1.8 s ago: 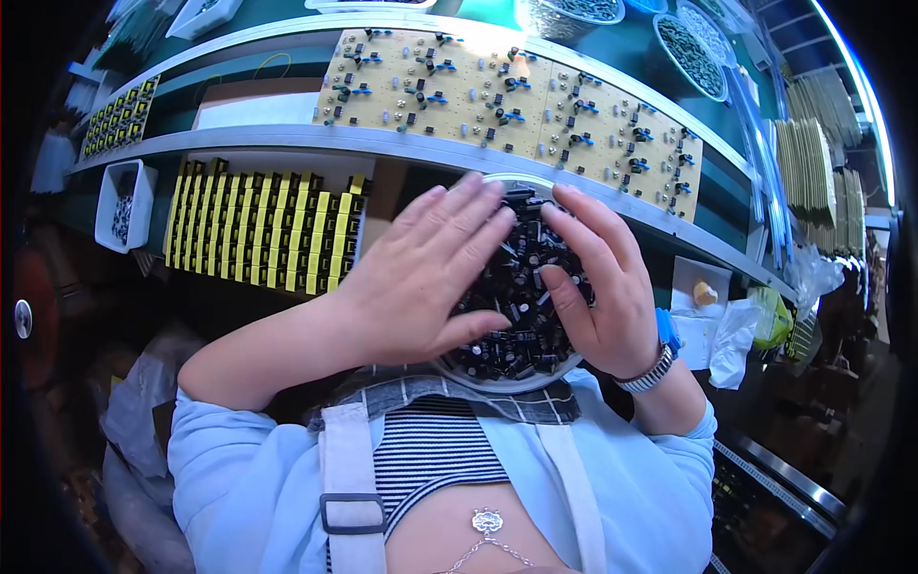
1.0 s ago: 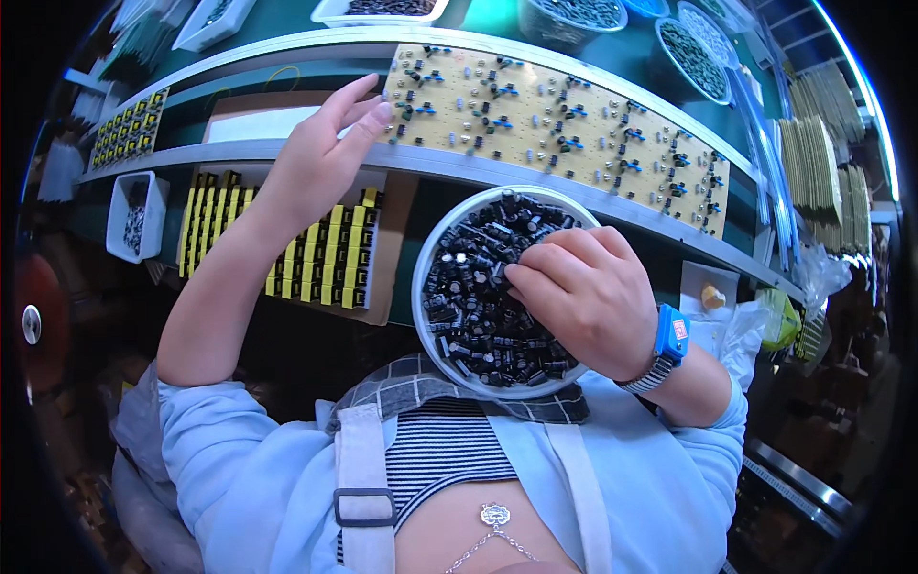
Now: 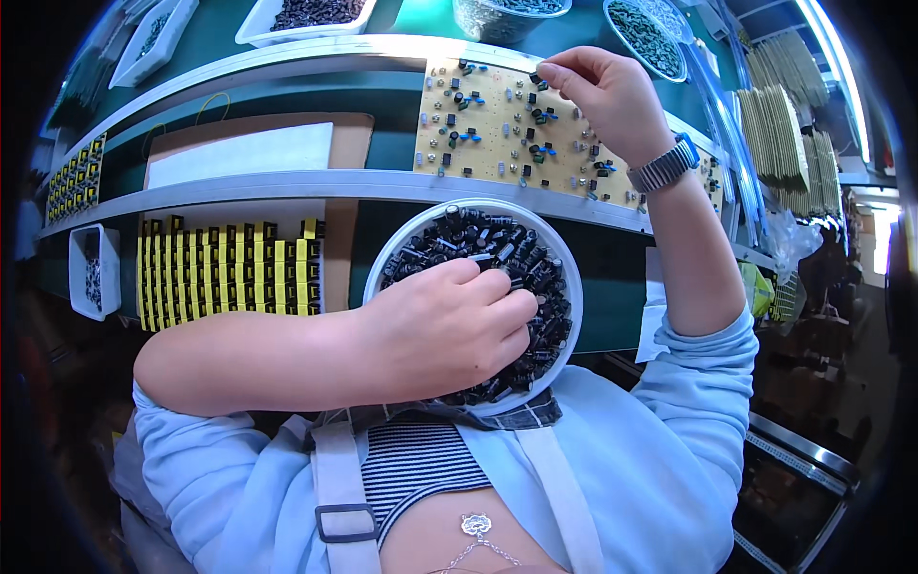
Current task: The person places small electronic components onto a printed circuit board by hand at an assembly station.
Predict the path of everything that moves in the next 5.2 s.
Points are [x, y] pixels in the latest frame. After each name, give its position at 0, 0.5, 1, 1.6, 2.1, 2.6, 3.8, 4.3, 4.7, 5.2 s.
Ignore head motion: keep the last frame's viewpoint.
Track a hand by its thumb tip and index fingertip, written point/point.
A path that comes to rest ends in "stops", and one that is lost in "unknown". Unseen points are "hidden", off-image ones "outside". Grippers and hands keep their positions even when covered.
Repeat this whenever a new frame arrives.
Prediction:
black cylindrical capacitor: hidden hidden [515, 310] [449, 60] [453, 63] [458, 69] stops
black cylindrical capacitor: hidden hidden hidden hidden [475, 296] [541, 199] [533, 109] [528, 118] [535, 116] [535, 116]
left hand: [485, 330]/[512, 316] [491, 345]/[507, 328] [491, 310]/[509, 294] [430, 59]/[435, 54] [438, 62]/[442, 64] [443, 69]/[453, 64] [488, 330]/[483, 320] [491, 318]/[513, 303] [425, 116]/[436, 97] [429, 106]/[436, 96]
right hand: [547, 75]/[544, 76] [537, 67]/[559, 69] [531, 65]/[558, 73] [519, 275]/[510, 244] [498, 317]/[485, 297] [539, 230]/[538, 195] [546, 107]/[546, 101] [541, 119]/[537, 103] [508, 302]/[487, 278] [489, 314]/[477, 296]

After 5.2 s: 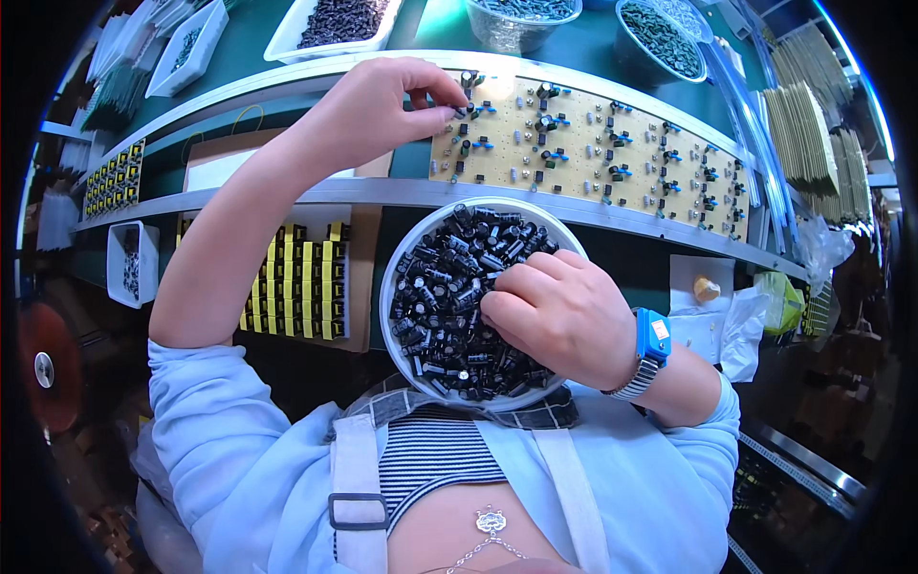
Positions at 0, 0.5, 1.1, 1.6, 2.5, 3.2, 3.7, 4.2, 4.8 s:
black cylindrical capacitor: hidden [487, 289] [558, 218] [563, 202] [564, 183] [552, 155] stops
black cylindrical capacitor: hidden hidden hidden hidden hidden hidden hidden [475, 180] [468, 148]
left hand: [447, 118]/[454, 108] [443, 109]/[454, 99] [448, 101]/[458, 95] [451, 103]/[458, 97] [455, 102]/[458, 90] [500, 236]/[535, 226] [504, 334]/[513, 324] [471, 188]/[479, 172] [461, 153]/[469, 139]
right hand: [505, 317]/[493, 299] [517, 310]/[492, 287] [566, 240]/[552, 210] [573, 219]/[560, 188] [574, 198]/[563, 165] [568, 161]/[562, 145] [558, 147]/[564, 138] stops

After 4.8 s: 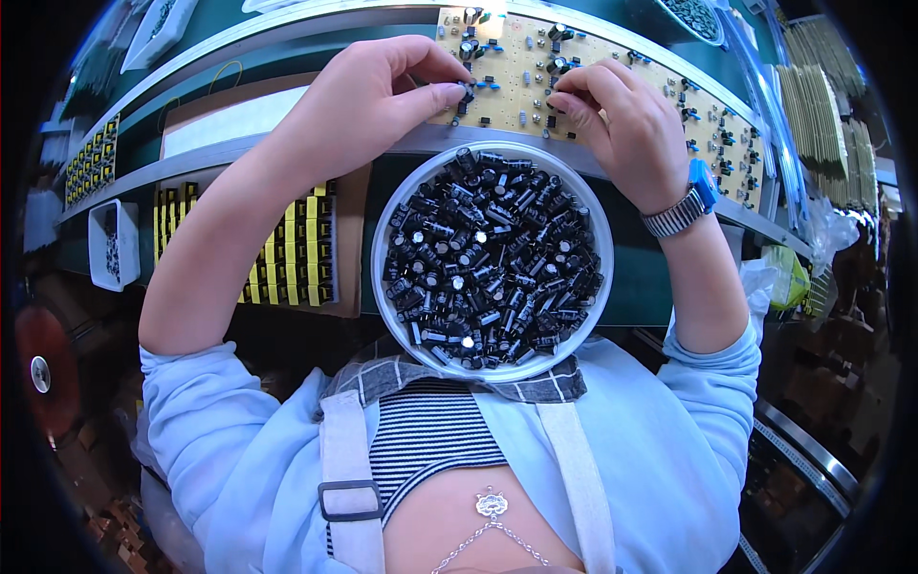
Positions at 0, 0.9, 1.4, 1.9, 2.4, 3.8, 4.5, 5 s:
tan printed circuit board: [605, 89] [605, 89] [609, 89] [608, 90] [606, 92] [596, 97] [587, 87] [597, 88]
black cylindrical capacitor: hidden hidden hidden [559, 226] [641, 50] stops
black cylindrical capacitor: hidden hidden hidden hidden hidden [508, 253] [587, 66] [577, 57]
left hand: [458, 98]/[466, 84] [451, 79]/[443, 76] [457, 83]/[433, 83] [447, 87]/[424, 87] [505, 287]/[535, 251] [488, 267]/[519, 245] [605, 73]/[600, 61] [582, 54]/[560, 46]
right hand: [561, 98]/[570, 87] [560, 120]/[573, 97] [500, 288]/[487, 265] [556, 249]/[555, 218] [639, 46]/[633, 31] [751, 169]/[759, 146] [746, 191]/[747, 175] [606, 284]/[594, 249]

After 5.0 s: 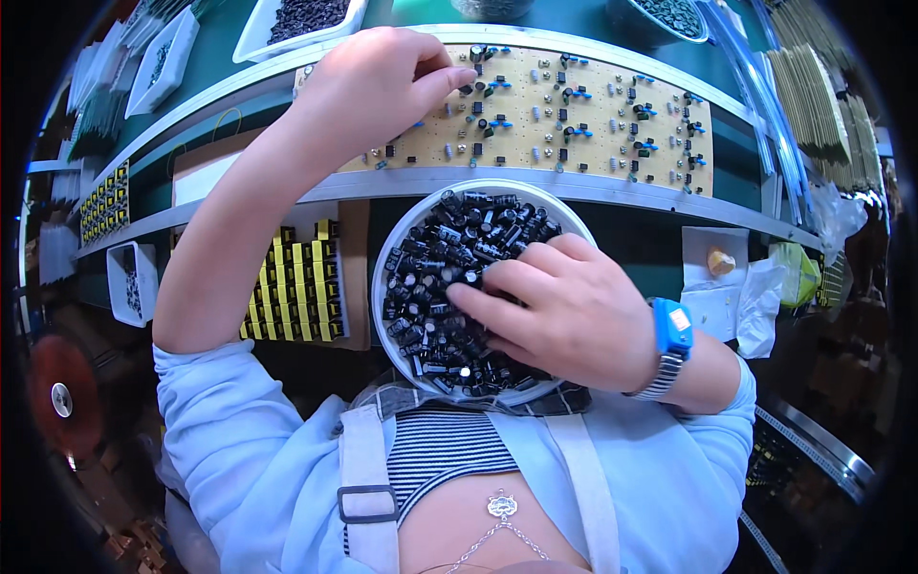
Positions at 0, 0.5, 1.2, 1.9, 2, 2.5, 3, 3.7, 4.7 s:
black cylindrical capacitor: hidden hidden [560, 55] [548, 63] [547, 64] [429, 61] stops
black cylindrical capacitor: hidden hidden hidden hidden hidden [430, 120] [412, 136] hidden [338, 151]
black cylindrical capacitor: hidden hidden hidden hidden hidden hidden hidden [469, 160] [435, 98]
left hand: [449, 86]/[433, 84] [449, 90]/[466, 80] [488, 315]/[494, 309] [497, 314]/[502, 301] [493, 316]/[507, 299] [422, 129]/[437, 117] [397, 140]/[379, 144] [428, 158]/[399, 152] [376, 308]/[376, 301]
right hand: [506, 325]/[474, 290] [492, 338]/[467, 315] [570, 51]/[564, 41] [551, 62]/[547, 50] [555, 59]/[553, 45] [488, 323]/[465, 298] [443, 330]/[427, 313] [487, 182]/[476, 151] [453, 95]/[466, 86]

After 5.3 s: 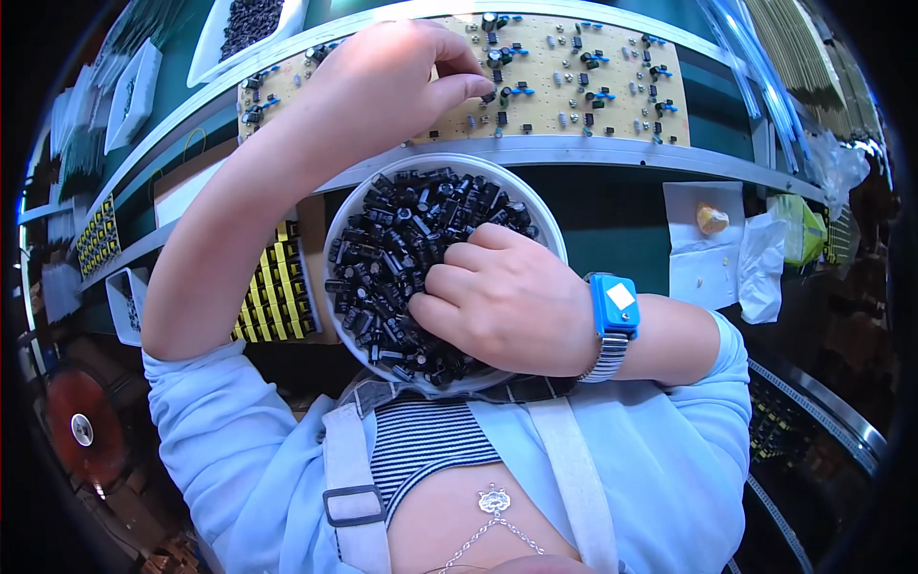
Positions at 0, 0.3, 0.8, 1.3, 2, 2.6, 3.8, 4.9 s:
black cylindrical capacitor: hidden hidden hidden [591, 98] [590, 102] [569, 95] stops
left hand: [471, 89]/[472, 80] [474, 90]/[480, 83] [487, 101]/[507, 86] [454, 289]/[474, 273] [454, 292]/[476, 277] [543, 15]/[547, 17] [536, 14]/[536, 12] outside
right hand: [450, 315]/[424, 292] [443, 313]/[425, 297] [471, 292]/[451, 277] [610, 99]/[601, 78] [609, 105]/[595, 91] [448, 301]/[423, 279] [416, 304]/[404, 285] [423, 301]/[397, 284]

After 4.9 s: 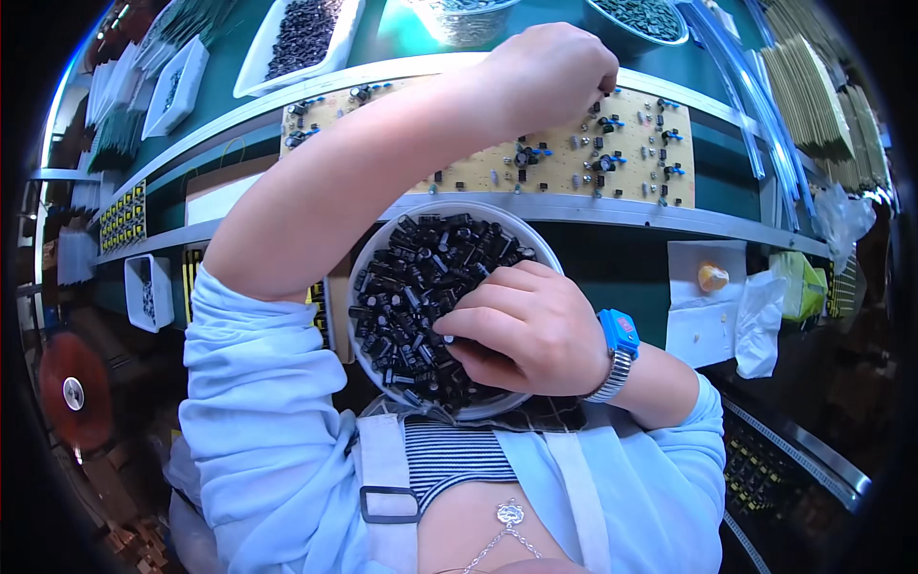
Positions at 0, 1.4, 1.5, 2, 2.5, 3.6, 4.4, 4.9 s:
black cylindrical capacitor: [446, 339] [659, 109] [664, 112] stops
small dark electronic component: hidden hidden hidden outside [618, 86] [598, 105] [602, 73] [584, 85]
left hand: [585, 68]/[583, 61] [305, 53]/[302, 54] [302, 48]/[300, 49] outside [609, 82]/[619, 79] [586, 105]/[582, 103] [593, 71]/[590, 70] [581, 81]/[573, 79]
right hand: [465, 340]/[446, 322] [670, 106]/[669, 104] [669, 106]/[669, 103] [669, 116]/[678, 109] [466, 348]/[456, 324] [457, 337]/[432, 319] [445, 344]/[437, 326] [442, 346]/[433, 329]

